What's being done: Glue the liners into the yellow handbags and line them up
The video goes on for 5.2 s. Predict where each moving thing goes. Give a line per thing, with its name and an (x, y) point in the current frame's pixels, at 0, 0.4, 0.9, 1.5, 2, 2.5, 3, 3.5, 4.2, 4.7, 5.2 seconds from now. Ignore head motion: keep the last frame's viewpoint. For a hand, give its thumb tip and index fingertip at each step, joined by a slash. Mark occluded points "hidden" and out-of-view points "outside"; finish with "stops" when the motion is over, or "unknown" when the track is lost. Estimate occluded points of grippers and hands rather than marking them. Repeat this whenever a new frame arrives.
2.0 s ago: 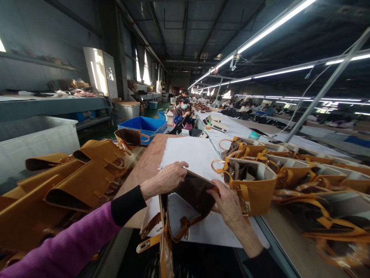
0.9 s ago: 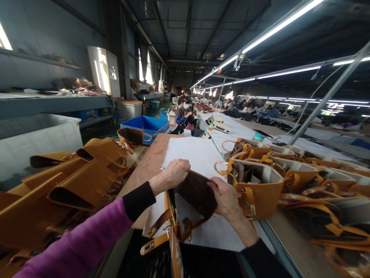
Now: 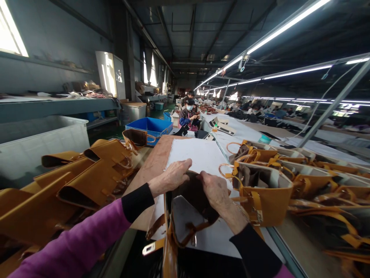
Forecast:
yellow handbag with brown liner: (191, 207) (191, 206) (192, 205) (193, 206) (197, 207) (197, 218) (197, 215) (197, 220) (205, 233) (206, 230) (208, 230)
left hand: (185, 176)/(189, 173) (184, 177)/(185, 176) (188, 174)/(186, 179) (187, 172)/(186, 178) (188, 173)/(186, 178) (197, 180)/(197, 184) (189, 159)/(187, 161) (166, 234)/(167, 199) (170, 195)/(171, 198) (183, 185)/(180, 190) (191, 185)/(196, 184)
right hand: (200, 176)/(201, 181) (199, 176)/(201, 181) (196, 175)/(194, 176) (198, 176)/(198, 179) (222, 186)/(224, 196) (223, 210)/(223, 213) (191, 181)/(188, 181) (195, 178)/(196, 184) (219, 193)/(226, 202) stops

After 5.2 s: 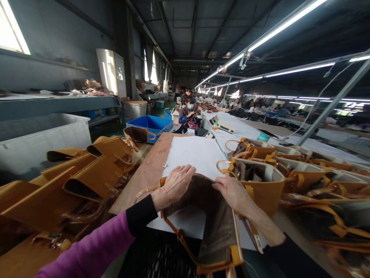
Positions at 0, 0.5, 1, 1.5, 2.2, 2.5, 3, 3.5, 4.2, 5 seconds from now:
yellow handbag with brown liner: (202, 219) (201, 218) (197, 218) (195, 217) (195, 216) (195, 214) (196, 215) (194, 214) (193, 214) (190, 211)
left hand: (188, 178)/(192, 178) (196, 179)/(199, 180) (197, 177)/(197, 180) (196, 176)/(197, 179) (196, 176)/(197, 179) (198, 176)/(199, 178) (197, 176)/(200, 182) (195, 177)/(201, 172) (186, 181)/(190, 175) (191, 173)/(189, 178)
right hand: (214, 184)/(221, 193) (214, 185)/(220, 193) (209, 186)/(214, 190) (207, 182)/(210, 186) (207, 177)/(207, 183) (206, 177)/(206, 182) (204, 180)/(207, 183) (203, 178)/(205, 181) (202, 178)/(204, 184) (198, 173)/(197, 178)

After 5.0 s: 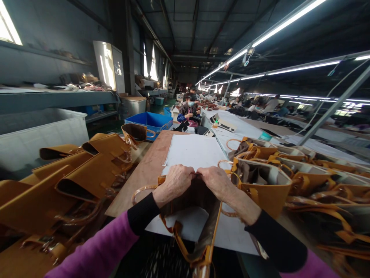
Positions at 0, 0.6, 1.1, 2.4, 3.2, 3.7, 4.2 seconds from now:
yellow handbag with brown liner: (192, 216) (193, 216) (191, 219) (189, 226) (195, 227) (164, 200) (135, 140)
left hand: (193, 174)/(191, 180) (191, 175)/(191, 180) (176, 184)/(175, 187) (169, 185)/(169, 190) (172, 194)/(170, 198) (150, 185)/(151, 189) (134, 157)/(134, 152)
right hand: (201, 175)/(200, 179) (198, 177)/(197, 180) (193, 178)/(195, 183) (179, 181)/(182, 188) (208, 182)/(212, 188) unknown

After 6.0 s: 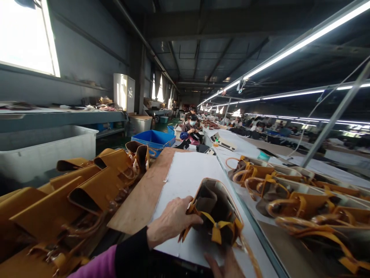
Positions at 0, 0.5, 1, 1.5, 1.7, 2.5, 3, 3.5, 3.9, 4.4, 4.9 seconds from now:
yellow handbag with brown liner: (214, 212) (209, 218) (197, 212) (201, 215) (199, 215) (209, 218) stops
left hand: (200, 222)/(193, 214) (186, 239)/(182, 234) (175, 231)/(175, 225) (202, 202)/(198, 191) (212, 195)/(211, 189) (209, 199)/(217, 200) (214, 204)/(215, 207) (215, 209)/(228, 213) (219, 209)/(225, 217) (217, 208)/(216, 211) (212, 192)/(213, 194)

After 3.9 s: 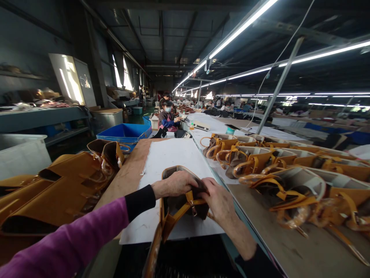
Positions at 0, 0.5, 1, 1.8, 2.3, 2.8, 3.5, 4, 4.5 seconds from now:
left hand: (190, 188)/(197, 193) (189, 187)/(189, 190) (184, 174)/(185, 176) (183, 173)/(185, 175) (182, 172)/(185, 173) (183, 174)/(184, 168) (191, 220)/(183, 225) (179, 180)/(181, 171) (184, 174)/(184, 175)
right hand: (203, 193)/(199, 187) (200, 191)/(197, 190) (202, 188)/(201, 183) (203, 179)/(202, 183) (201, 179)/(201, 184) (192, 172)/(192, 175) (200, 177)/(201, 179) (202, 183)/(200, 186) (203, 182)/(203, 186)

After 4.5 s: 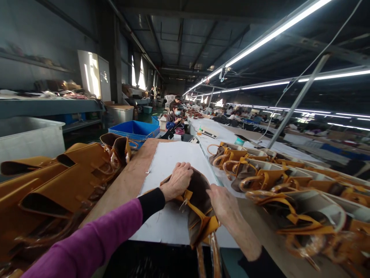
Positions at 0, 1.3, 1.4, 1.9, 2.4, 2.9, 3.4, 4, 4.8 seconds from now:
left hand: (192, 179)/(191, 180) (195, 174)/(196, 176) (195, 173)/(197, 176) (196, 176)/(199, 178) (195, 174)/(199, 174) (195, 173)/(200, 171) (196, 171)/(198, 174) (175, 177)/(179, 177) (199, 181)/(201, 184)
right hand: (210, 190)/(210, 195) (211, 190)/(212, 195) (211, 190)/(213, 195) (209, 182)/(208, 183) (209, 180)/(208, 185) (207, 176)/(205, 179) (201, 174)/(200, 175) (210, 186)/(213, 193) (207, 193)/(210, 192)

